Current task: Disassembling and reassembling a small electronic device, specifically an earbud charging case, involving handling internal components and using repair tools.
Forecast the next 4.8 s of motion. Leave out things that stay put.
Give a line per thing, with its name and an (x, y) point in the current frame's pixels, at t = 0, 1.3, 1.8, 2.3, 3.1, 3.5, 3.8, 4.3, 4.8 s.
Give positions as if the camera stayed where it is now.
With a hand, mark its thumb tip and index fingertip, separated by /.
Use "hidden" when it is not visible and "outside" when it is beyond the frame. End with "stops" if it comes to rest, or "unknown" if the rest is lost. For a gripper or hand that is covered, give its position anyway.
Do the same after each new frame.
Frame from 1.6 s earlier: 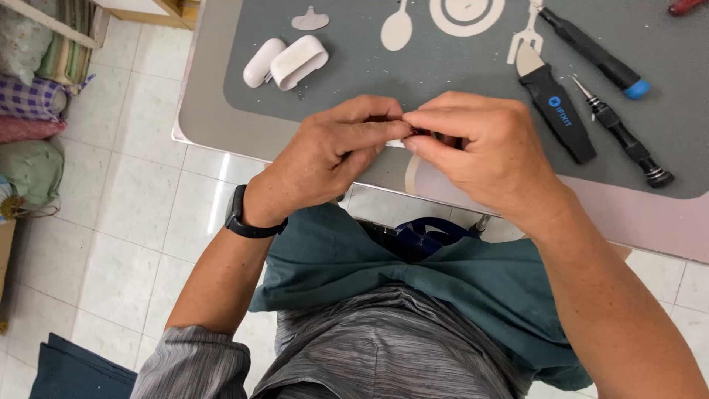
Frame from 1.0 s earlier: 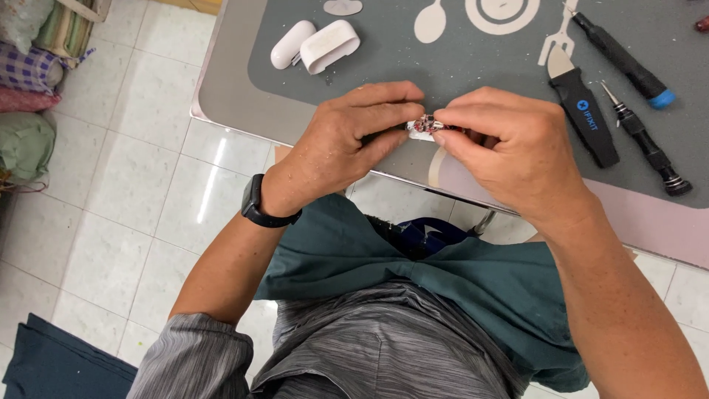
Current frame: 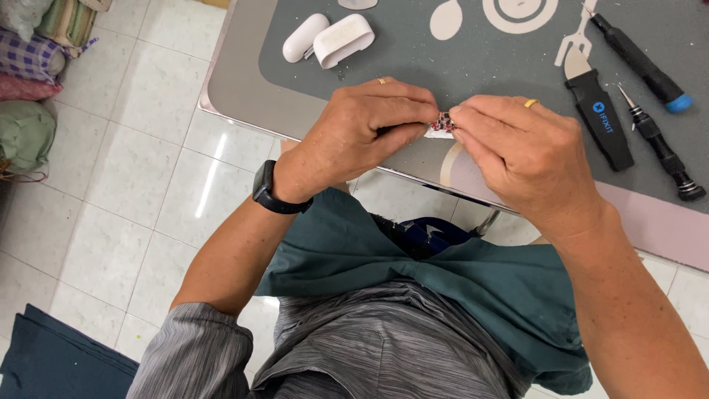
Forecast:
white earbud case inner assembly with red circuit board: (445, 125) (446, 131) (450, 128) (448, 129) (450, 128) (447, 130) (461, 133) (470, 131) (475, 125)
left hand: (427, 127)/(440, 116) (441, 149)/(459, 113) (425, 133)/(455, 104) (422, 142)/(441, 104) (434, 129)/(440, 122) (433, 144)/(425, 129) (455, 149)/(442, 138) (454, 148)/(463, 148) (474, 149)/(477, 145)
right hand: (462, 113)/(458, 121) (467, 117)/(466, 128) (469, 116)/(465, 123) (468, 119)/(461, 123) (470, 117)/(462, 122) (462, 125)/(459, 119) (466, 132)/(474, 124) (488, 136)/(478, 114) (488, 145)/(485, 99)

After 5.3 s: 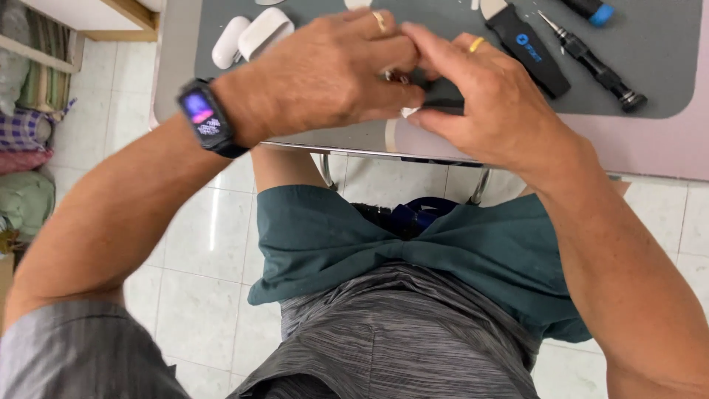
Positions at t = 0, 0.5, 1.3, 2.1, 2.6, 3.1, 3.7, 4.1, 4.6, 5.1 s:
white earbud case inner assembly with red circuit board: (401, 84) (417, 83) (407, 82) (396, 91) (379, 84) (378, 84) (381, 85) (381, 87) (388, 85) (391, 83)
left hand: (421, 98)/(401, 87) (424, 87)/(430, 72) (420, 84)/(424, 84) (377, 73)/(406, 85) (370, 116)/(382, 74) (362, 106)/(354, 97) (356, 100)/(353, 92) (363, 102)/(367, 85) (378, 91)/(386, 66) (383, 85)/(391, 79)
right hand: (422, 114)/(405, 26) (424, 101)/(426, 72) (421, 88)/(418, 85) (419, 100)/(415, 103) (416, 100)/(404, 86) (409, 81)/(387, 61) (402, 82)/(392, 75) (402, 81)/(393, 73) (403, 79)/(392, 72) (405, 87)/(388, 41)

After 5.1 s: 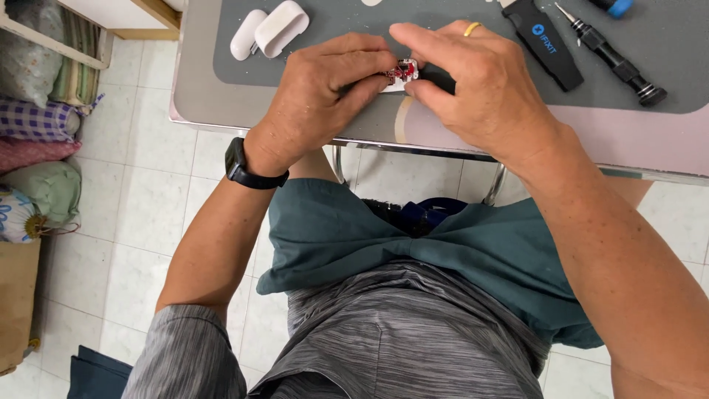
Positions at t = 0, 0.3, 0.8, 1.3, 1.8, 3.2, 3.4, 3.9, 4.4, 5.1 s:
left hand: (390, 76)/(399, 69) (386, 79)/(392, 72) (365, 88)/(380, 59) (359, 97)/(365, 58) (376, 96)/(370, 78) (381, 75)/(387, 52) (381, 74)/(387, 51) (383, 78)/(385, 51) (383, 94)/(378, 62) (385, 91)/(380, 84)
right hand: (414, 79)/(397, 32) (415, 79)/(396, 32) (413, 75)/(397, 42) (414, 71)/(399, 61) (413, 65)/(398, 59) (440, 87)/(444, 56) (438, 88)/(439, 57) (427, 68)/(433, 60) (428, 60)/(412, 55) (430, 62)/(408, 45)

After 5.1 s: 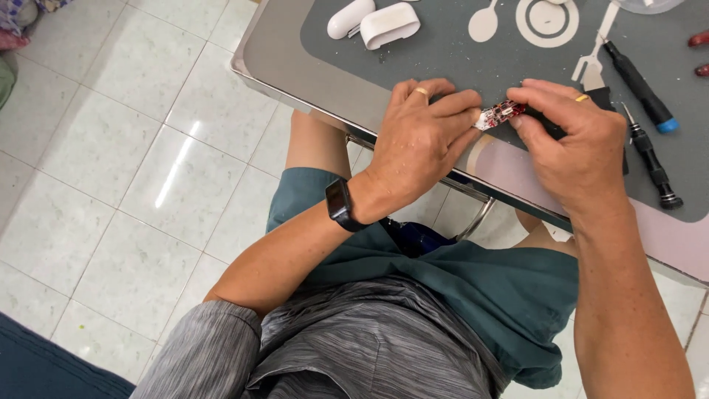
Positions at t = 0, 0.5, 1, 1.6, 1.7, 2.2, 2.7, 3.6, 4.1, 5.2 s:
white earbud case inner assembly with red circuit board: (498, 114) (497, 118) (495, 121) (501, 114) (500, 114) (514, 120) (512, 116) (514, 116) (509, 112) hidden
left hand: (475, 124)/(474, 117) (480, 128)/(469, 131) (487, 130)/(477, 136) (489, 134)/(473, 138) (489, 134)/(475, 130) (508, 111)/(515, 114) (509, 99)/(498, 102) (517, 111)/(509, 117) (504, 107)/(487, 115) (504, 97)/(503, 102)
right hand: (519, 114)/(510, 93) (524, 120)/(509, 93) (499, 124)/(504, 91) (495, 126)/(514, 76) (491, 123)/(525, 80) (525, 128)/(523, 115) (514, 129)/(518, 120) (510, 126)/(508, 114) (513, 124)/(505, 121) (499, 112)/(501, 116)

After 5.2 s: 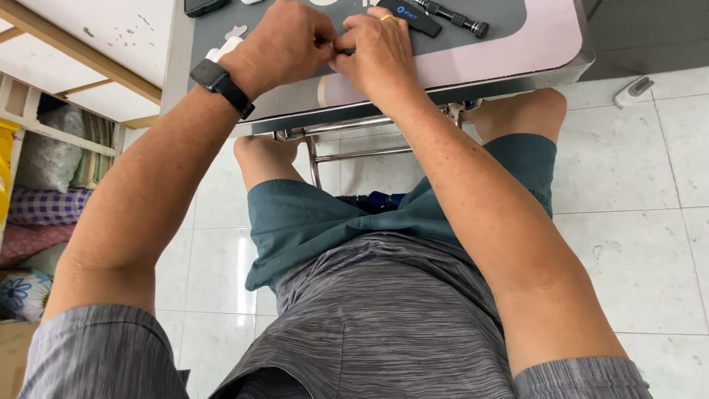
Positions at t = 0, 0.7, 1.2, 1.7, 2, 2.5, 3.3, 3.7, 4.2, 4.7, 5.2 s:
left hand: (325, 47)/(330, 50) (294, 70)/(328, 30) (315, 65)/(321, 49) (306, 75)/(307, 43) (301, 76)/(311, 47) (293, 69)/(310, 60) (302, 78)/(298, 40) (304, 70)/(307, 45) (299, 54)/(309, 38) (306, 59)/(305, 31) (307, 60)/(302, 29)
right hand: (330, 58)/(335, 60) (335, 66)/(332, 55) (332, 73)/(323, 77) (340, 68)/(323, 28) (339, 68)/(317, 40) (341, 70)/(318, 49) (342, 65)/(314, 55) (341, 68)/(315, 57) (328, 62)/(314, 42) (321, 53)/(315, 38) (312, 38)/(316, 30)

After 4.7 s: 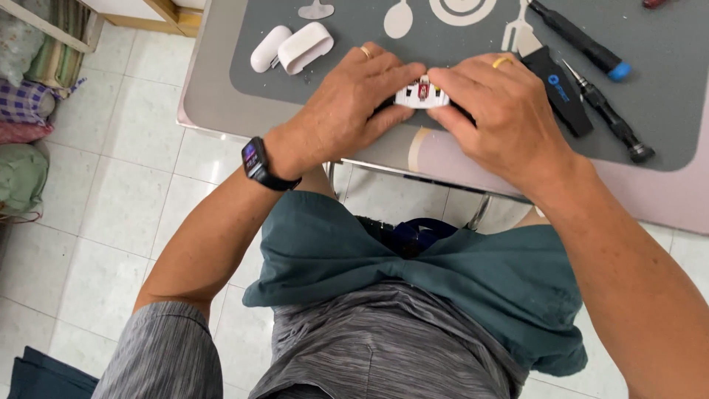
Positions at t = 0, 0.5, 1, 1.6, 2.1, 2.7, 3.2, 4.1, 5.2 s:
white earbud case inner assembly with red circuit board: (422, 93) (424, 92) (425, 93) (426, 94) (426, 92) (433, 94) (430, 102) (407, 121) (407, 135)
left hand: (416, 109)/(426, 69) (414, 107)/(425, 68) (414, 107)/(414, 76) (412, 108)/(415, 74) (413, 105)/(421, 74) (416, 91)/(433, 68) (416, 83)/(440, 76) (396, 129)/(414, 95) (397, 131)/(408, 121)
right hand: (431, 97)/(434, 82) (434, 84)/(445, 78) (438, 90)/(447, 77) (435, 97)/(447, 77) (434, 92)/(448, 79) (426, 105)/(452, 86) (447, 102)/(444, 104) (411, 155)/(427, 76) (426, 117)/(416, 119)

